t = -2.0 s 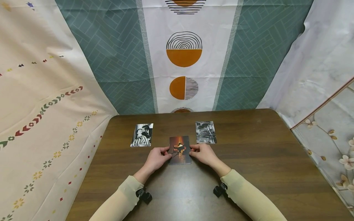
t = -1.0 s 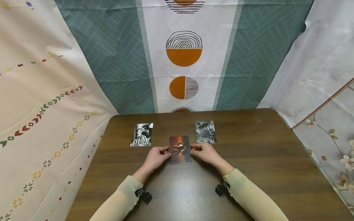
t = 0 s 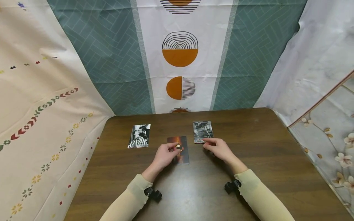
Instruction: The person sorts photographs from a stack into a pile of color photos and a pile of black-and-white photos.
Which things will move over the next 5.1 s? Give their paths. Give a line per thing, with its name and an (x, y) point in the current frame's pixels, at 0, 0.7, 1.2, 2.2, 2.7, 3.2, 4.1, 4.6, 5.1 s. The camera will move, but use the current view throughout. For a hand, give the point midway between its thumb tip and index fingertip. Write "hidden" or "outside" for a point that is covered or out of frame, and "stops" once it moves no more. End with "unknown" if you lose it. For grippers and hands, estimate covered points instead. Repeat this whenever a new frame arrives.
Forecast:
gray black-and-white scene photo: (203, 132) (203, 132) (203, 132) (203, 132) (203, 132) (203, 131) (195, 129) (180, 130) (161, 133)
left hand: (178, 147) (197, 140) (196, 134) (195, 134) (195, 133) (195, 133) (186, 129) (170, 131) (151, 136)
right hand: (202, 143) (212, 140) (211, 132) (210, 132) (211, 131) (210, 131) (203, 129) (188, 131) (167, 134)

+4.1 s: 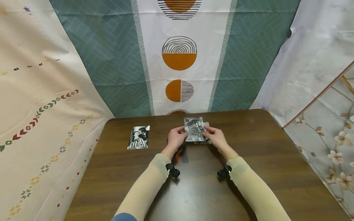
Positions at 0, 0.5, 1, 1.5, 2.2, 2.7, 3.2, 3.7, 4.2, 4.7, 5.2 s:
gray black-and-white scene photo: (194, 130) (179, 131) (160, 134) (146, 134) (139, 136) stops
left hand: (185, 130) (169, 132) (151, 137) (135, 137) (129, 138) (129, 139) (129, 139) (129, 139) (128, 139) (129, 137) (143, 134)
right hand: (202, 130) (187, 132) (167, 135) (152, 135) (145, 139) (145, 139) (145, 138) (145, 138) (145, 139) (147, 136) (162, 133)

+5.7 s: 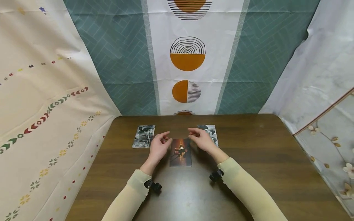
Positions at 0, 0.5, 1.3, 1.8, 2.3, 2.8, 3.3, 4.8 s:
black-and-white photo of two faces: (207, 136) (207, 136) (207, 136) (208, 135) (207, 135) (207, 135) (205, 133) (157, 135)
left hand: (169, 137) (191, 135) (199, 138) (198, 138) (198, 139) (198, 139) (196, 135) (148, 138)
right hand: (187, 133) (205, 131) (217, 138) (216, 138) (215, 139) (215, 139) (213, 138) (164, 140)

